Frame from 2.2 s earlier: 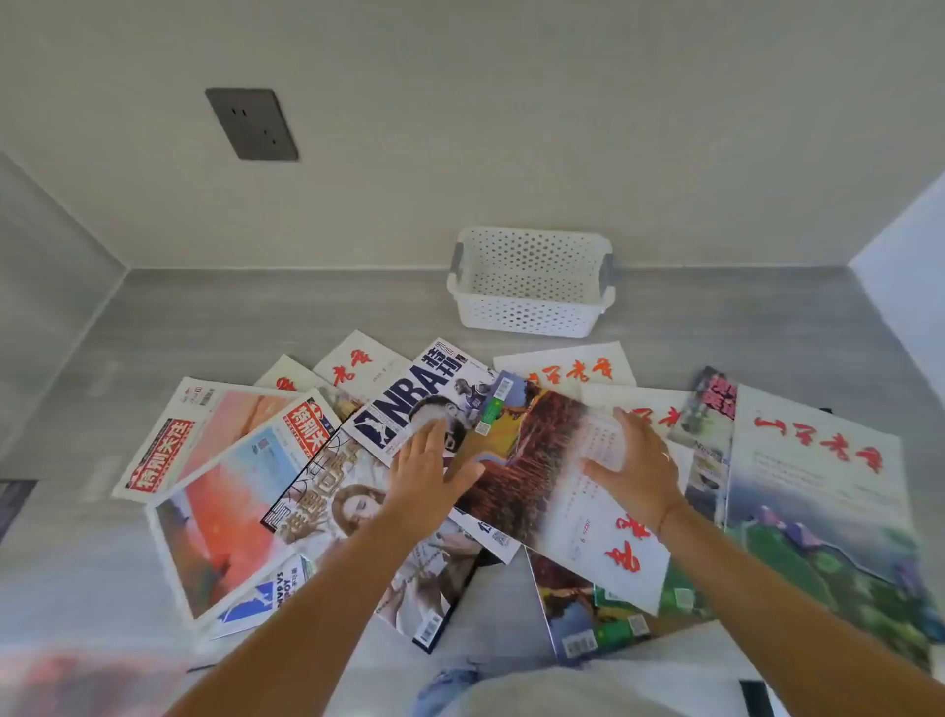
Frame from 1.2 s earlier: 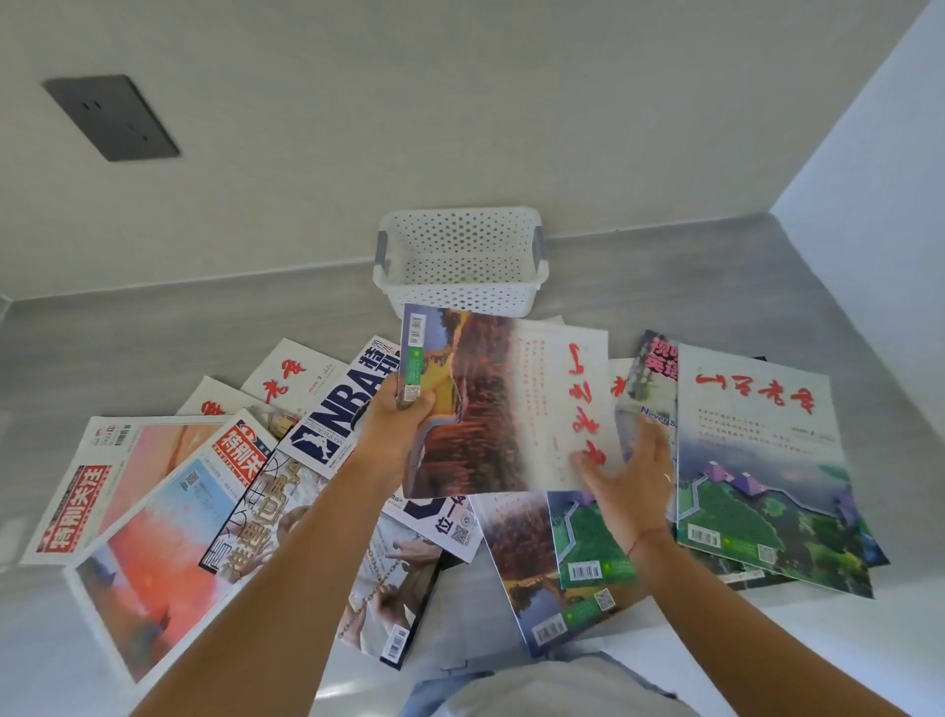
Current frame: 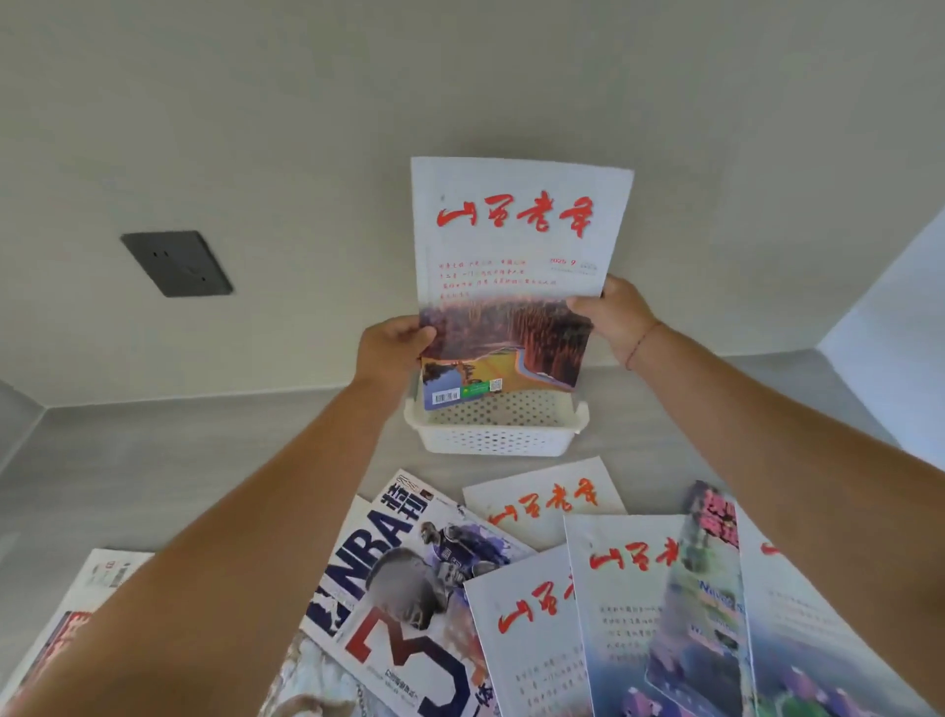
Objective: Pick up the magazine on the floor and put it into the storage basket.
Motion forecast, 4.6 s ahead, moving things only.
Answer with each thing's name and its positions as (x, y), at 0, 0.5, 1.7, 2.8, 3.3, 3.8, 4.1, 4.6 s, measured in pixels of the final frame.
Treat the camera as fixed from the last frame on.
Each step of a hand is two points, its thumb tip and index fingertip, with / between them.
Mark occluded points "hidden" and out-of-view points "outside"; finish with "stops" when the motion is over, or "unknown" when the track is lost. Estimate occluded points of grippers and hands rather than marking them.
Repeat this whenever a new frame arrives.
white magazine with autumn forest cover: (514, 281) (505, 299) (499, 313) stops
white magazine with green landscape cover: (812, 636) (812, 636) (812, 636) (812, 636) (808, 663) (802, 644) (798, 608) (580, 343)
white perforated plastic storage basket: (496, 421) (496, 421) (505, 396) (502, 414) stops
left hand: (429, 335)/(432, 327) (427, 336)/(434, 333) (417, 381)/(418, 369) (563, 585)/(552, 553) (710, 622)/(712, 617) (726, 607)/(732, 584) (708, 568)/(723, 550) (491, 353)/(488, 341)
right hand: (567, 306)/(562, 285) (562, 331)/(558, 326) (576, 362)/(571, 360) (702, 642)/(740, 592) (732, 697)/(781, 651) (811, 697)/(854, 650) (861, 644)/(858, 617) (655, 358)/(645, 347)

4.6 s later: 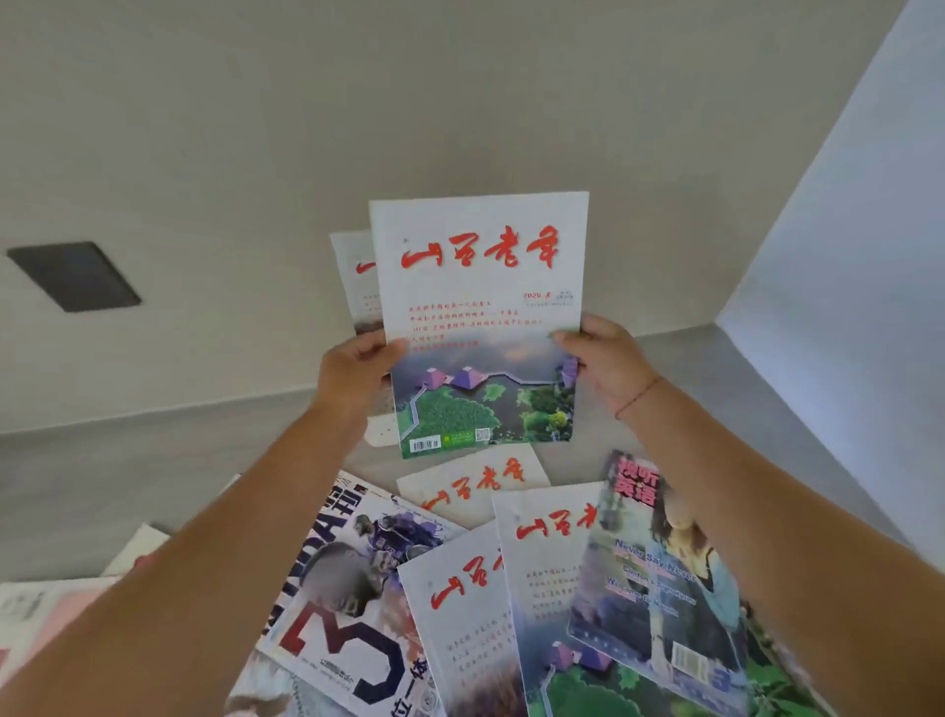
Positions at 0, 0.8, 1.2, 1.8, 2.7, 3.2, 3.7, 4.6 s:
white magazine with green landscape cover: (483, 328) (421, 314) stops
magazine with pink title and woman on cover: (664, 577) (664, 577) (664, 577) (664, 577) (644, 572) (639, 484) (456, 299) (418, 321)
left hand: (400, 343)/(399, 332) (357, 328)/(356, 326) (351, 316)/(349, 314) (357, 349)/(328, 339) (620, 522)/(608, 517) (588, 453)/(599, 455) (391, 316)/(393, 304) (353, 331)/(355, 329)
right hand: (552, 337)/(545, 328) (475, 305)/(478, 309) (480, 296)/(486, 296) (511, 327)/(520, 318) (704, 599)/(732, 578) (694, 526)/(687, 519) (519, 331)/(521, 336) (474, 326)/(470, 327)

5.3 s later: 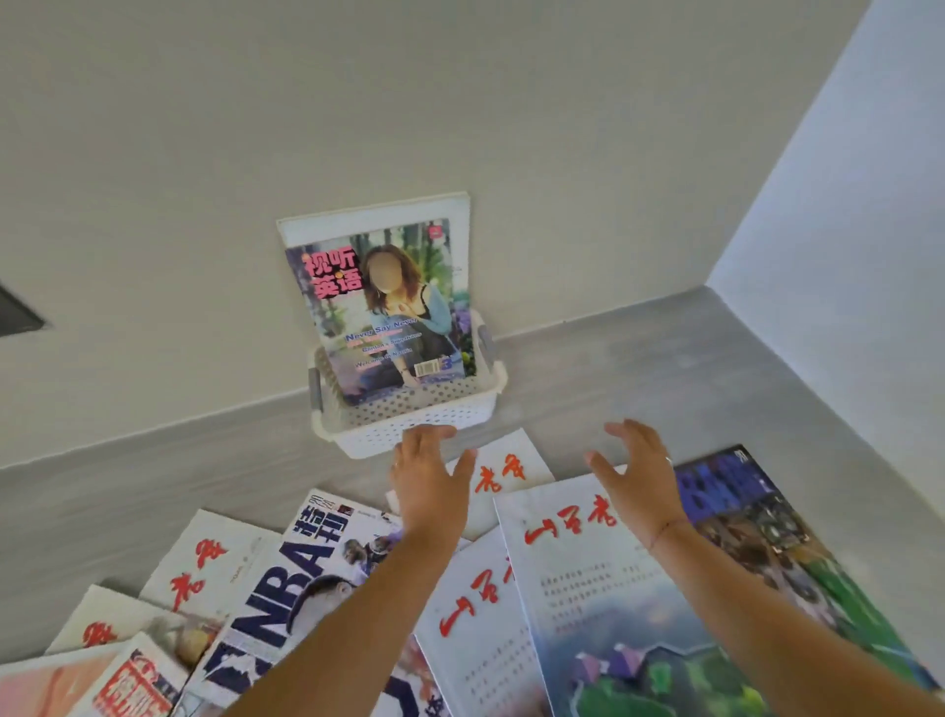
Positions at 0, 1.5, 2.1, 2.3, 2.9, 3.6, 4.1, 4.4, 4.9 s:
white magazine with green landscape cover: (620, 614) (489, 393) (394, 301) (390, 307) (392, 304) (392, 319) (392, 319) (392, 319) hidden
white magazine with autumn forest cover: (484, 643) (484, 643) (484, 643) (484, 643) (484, 643) outside outside (515, 682) (382, 287)
left hand: (461, 444)/(442, 425) (406, 417)/(407, 400) (324, 320)/(320, 317) (325, 323)/(317, 323) (323, 328)/(303, 329) (446, 621)/(416, 610) (510, 638)/(509, 616) (443, 549)/(444, 532) (305, 300)/(310, 286)
right hand: (584, 448)/(596, 423) (578, 400)/(564, 389) (463, 289)/(461, 290) (462, 293)/(462, 294) (476, 307)/(486, 294) (600, 611)/(612, 580) (598, 598)/(610, 557) (596, 538)/(576, 518) (495, 285)/(484, 272)

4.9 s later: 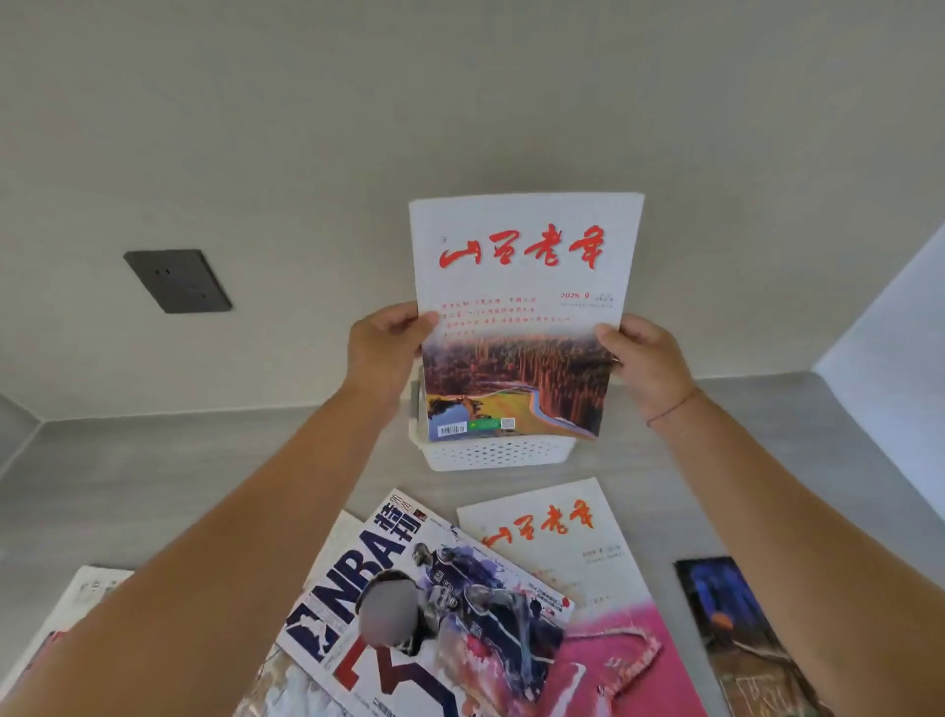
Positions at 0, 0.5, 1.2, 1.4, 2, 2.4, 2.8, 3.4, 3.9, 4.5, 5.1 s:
white magazine with autumn forest cover: (520, 322) (500, 344) (495, 342) (496, 342) (499, 343) (498, 342) (504, 344) (504, 344) (504, 344) hidden hidden
NBA magazine with large red 3: (421, 621) (421, 621) (421, 621) (421, 621) (421, 621) (421, 621) (421, 621) (422, 654) (437, 619) (502, 316) (504, 330)
left hand: (434, 320)/(440, 310) (434, 344)/(431, 339) (428, 320)/(425, 319) (424, 324)/(434, 337) (436, 355)/(440, 356) (448, 373)/(435, 359) (361, 543)/(336, 509) (340, 690)/(325, 672) (366, 681)/(369, 641) (409, 350)/(417, 336) (440, 354)/(430, 350)
right hand: (595, 334)/(587, 320) (562, 347)/(557, 350) (560, 336)/(556, 336) (566, 331)/(556, 331) (543, 340)/(555, 316) (553, 351)/(576, 325) (509, 542)/(519, 504) (507, 643)/(510, 590) (495, 612)/(500, 576) (568, 340)/(566, 332) (565, 351)/(568, 356)

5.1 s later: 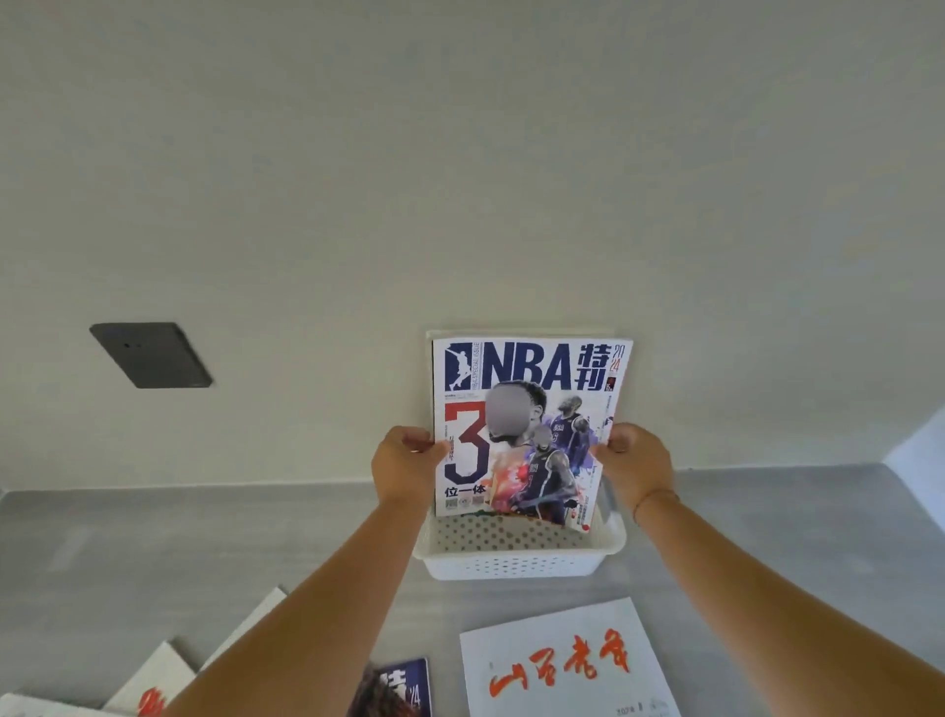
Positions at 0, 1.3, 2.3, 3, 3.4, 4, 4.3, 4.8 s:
NBA magazine with large red 3: (524, 432) (520, 358) stops
black-bordered magazine with woman and reaching hands: hidden outside outside (518, 421) (509, 448) stops
left hand: (447, 442)/(436, 438) outside outside (434, 427)/(453, 413) (441, 445)/(442, 444) (443, 444)/(445, 440) (387, 561)/(361, 538) outside
right hand: (594, 442)/(598, 447) outside/(394, 710) outside (588, 427)/(579, 424) (577, 447)/(563, 441) (559, 457)/(566, 432) (531, 554)/(542, 508) outside

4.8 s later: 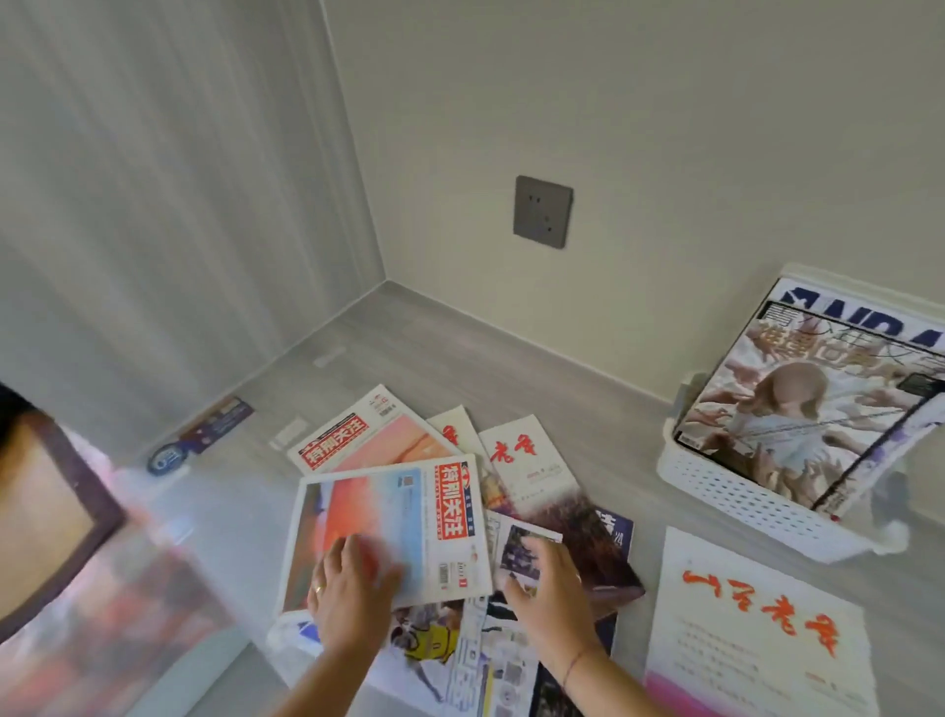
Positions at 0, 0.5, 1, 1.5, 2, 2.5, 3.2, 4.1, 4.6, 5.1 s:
Special Focus magazine with red and blue sky cover: (387, 532) (408, 553) (475, 530) (596, 510) (862, 376) (817, 402) (799, 406) (781, 413) stops
white NBA magazine with blue title and yellow-jersey player: (450, 636) (450, 636) (450, 636) (450, 636) (450, 636) hidden hidden (438, 600) (425, 639) (470, 600)
left hand: (396, 567)/(355, 542) (327, 572)/(311, 582) (399, 535)/(356, 502) (540, 464)/(555, 473) (755, 349)/(766, 341) (738, 380)/(734, 371) (720, 375)/(729, 369) (422, 538)/(390, 507) (377, 630)/(317, 580) (414, 587)/(358, 541)
right hand: (502, 574)/(514, 541) (491, 571)/(483, 558) (568, 532)/(556, 510) (670, 533)/(659, 509) (934, 429)/(935, 416) (873, 445)/(864, 436) (858, 452)/(858, 436) (529, 542)/(547, 503) (484, 590)/(509, 531) (548, 568)/(531, 554)

